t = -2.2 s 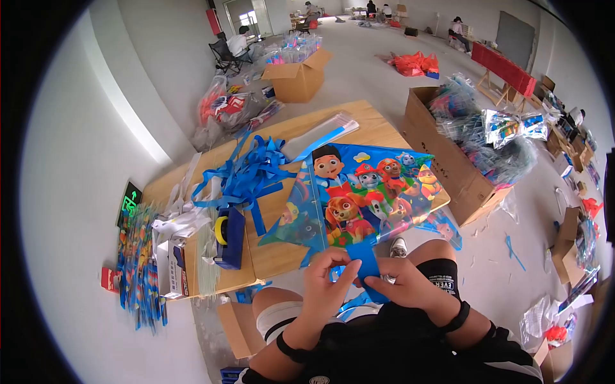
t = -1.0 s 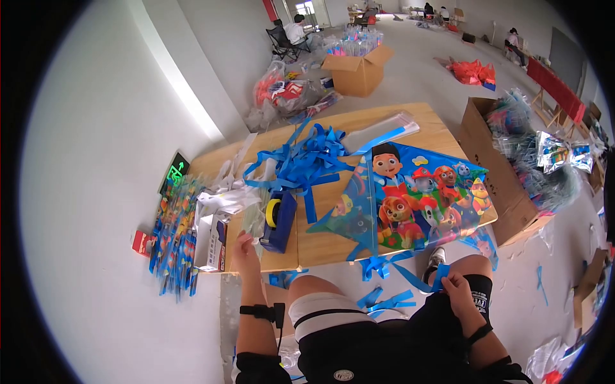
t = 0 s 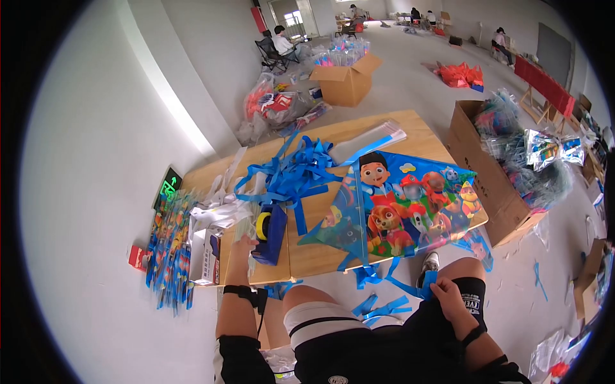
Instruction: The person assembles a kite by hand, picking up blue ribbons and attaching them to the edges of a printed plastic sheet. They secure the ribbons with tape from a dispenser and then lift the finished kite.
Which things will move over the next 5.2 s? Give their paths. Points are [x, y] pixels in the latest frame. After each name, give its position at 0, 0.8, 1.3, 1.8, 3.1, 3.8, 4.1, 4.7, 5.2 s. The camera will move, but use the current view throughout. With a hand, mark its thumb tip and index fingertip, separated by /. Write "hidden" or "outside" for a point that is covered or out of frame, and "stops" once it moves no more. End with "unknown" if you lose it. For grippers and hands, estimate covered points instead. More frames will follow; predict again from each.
blue ribbon tail: [428, 283] [426, 283] [403, 281] [426, 288] [422, 300] [410, 298] [412, 299] [411, 297] [410, 302]
left hand: [244, 232]/[255, 244] [255, 261]/[252, 261] [350, 268]/[387, 272] [414, 287]/[416, 278] [394, 271]/[395, 263] [393, 279]/[398, 265] [375, 261]/[408, 271] [370, 260]/[402, 281] [376, 264]/[405, 286]
right hand: [431, 286]/[432, 289] [429, 287]/[431, 288] [403, 293]/[406, 287] [426, 297]/[423, 294] [423, 303]/[418, 301] [413, 303]/[417, 302] [415, 299]/[419, 300] [413, 301]/[416, 302] [412, 298]/[414, 298]

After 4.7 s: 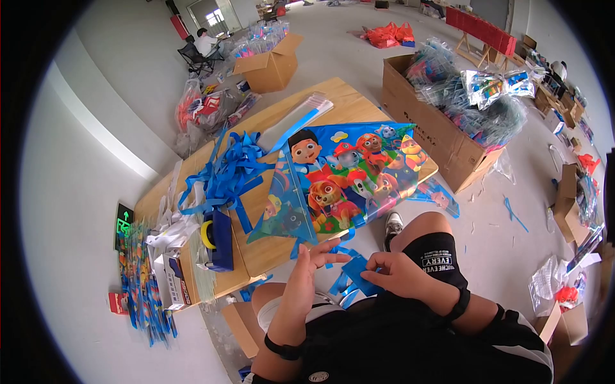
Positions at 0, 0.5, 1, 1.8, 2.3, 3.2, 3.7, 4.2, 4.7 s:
blue ribbon tail: [360, 273] [362, 278] [361, 273] [351, 239] [347, 237] stops
left hand: [300, 246]/[345, 259] [308, 249]/[349, 263] [340, 260]/[336, 251] [340, 223]/[335, 221] stops
right hand: [363, 277]/[368, 277] [361, 274]/[365, 272] [363, 273]/[369, 273] [355, 246]/[356, 251] stops

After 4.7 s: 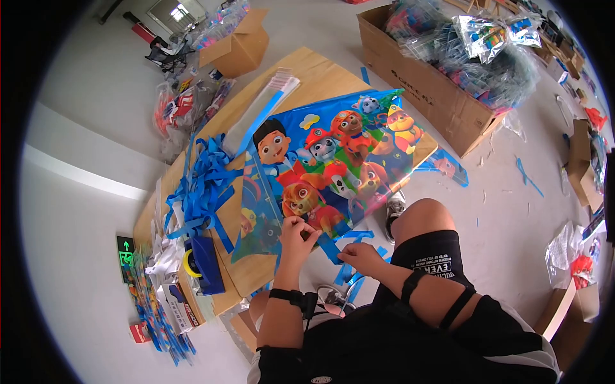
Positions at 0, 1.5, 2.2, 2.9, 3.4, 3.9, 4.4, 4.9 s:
cartoon-printed blue plastic kite: [325, 170] [323, 170] [329, 175] [313, 195] [304, 204] [277, 234] [334, 123] [316, 146]
blue ribbon tail: [330, 249] [339, 272] [332, 278] hidden hidden hidden [601, 162] [587, 246]
left hand: [320, 233]/[311, 233] [292, 234]/[276, 224] [309, 254]/[288, 238] [300, 279]/[307, 265] [282, 284]/[284, 274] [214, 254]/[179, 237] [274, 290]/[270, 250] [328, 231]/[298, 210]
right hand: [338, 257]/[343, 259] [341, 266]/[341, 255] [337, 273]/[337, 270] [323, 264]/[332, 255] [345, 223]/[339, 208] unknown

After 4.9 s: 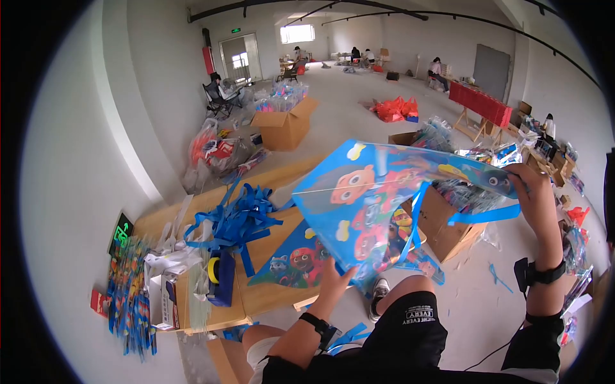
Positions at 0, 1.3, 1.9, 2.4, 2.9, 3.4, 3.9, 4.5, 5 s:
cartoon-printed blue plastic kite: [375, 206] [347, 276] [342, 270] [326, 284] [323, 286] [324, 288] [326, 286] [326, 283] [351, 250]
blue ribbon tail: [485, 216] [397, 335] [396, 299] [388, 294] [383, 292] [381, 288] [381, 282] [381, 277] [370, 241]
left hand: [355, 267]/[336, 251] [300, 290]/[298, 279] [288, 284]/[279, 278] [274, 297]/[266, 295] [276, 300]/[264, 303] [274, 302]/[262, 306] [277, 300]/[262, 306] [279, 298]/[272, 295] [303, 261]/[294, 262]
right hand: [514, 176]/[510, 169] [389, 232]/[386, 225] [385, 232]/[382, 226] [358, 229]/[360, 228] [353, 230]/[361, 234] [355, 220]/[366, 228] [358, 216]/[366, 230] [360, 212]/[359, 221] [335, 338]/[322, 328]

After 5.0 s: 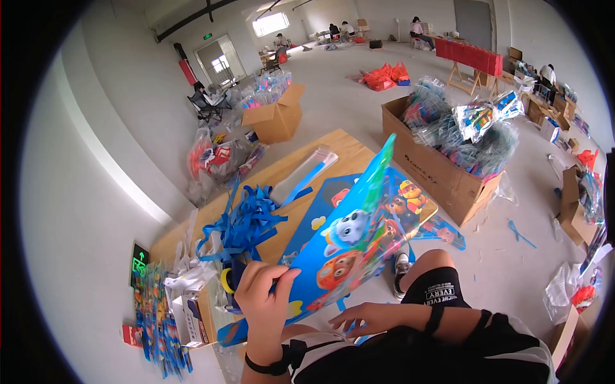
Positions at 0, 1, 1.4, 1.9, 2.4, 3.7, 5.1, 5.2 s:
cartoon-printed blue plastic kite: [341, 250] [355, 225] [350, 227] stops
blue ribbon tail: [379, 219] [350, 160] stops
left hand: [291, 270]/[282, 274] [309, 217]/[304, 223] [307, 219]/[303, 226] [308, 220]/[304, 226] [306, 220]/[303, 226] [330, 275]/[312, 265] [311, 262]/[300, 263] [311, 259]/[300, 261]
right hand: [349, 335]/[336, 325] [365, 259]/[362, 252] [347, 257]/[349, 234] unknown

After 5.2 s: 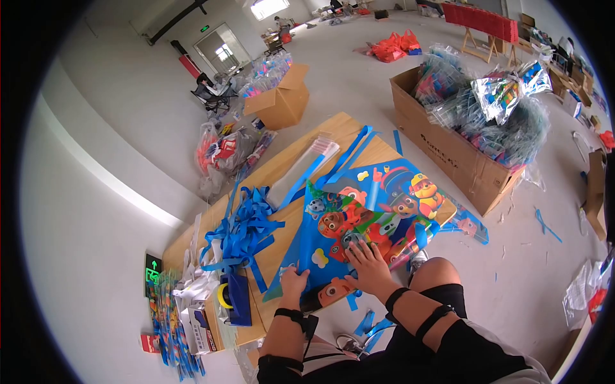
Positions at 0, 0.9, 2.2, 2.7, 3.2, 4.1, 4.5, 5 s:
blue ribbon tail: [425, 233] [425, 233] [430, 231] [426, 230] [430, 219] [430, 217] [438, 218] [438, 218]

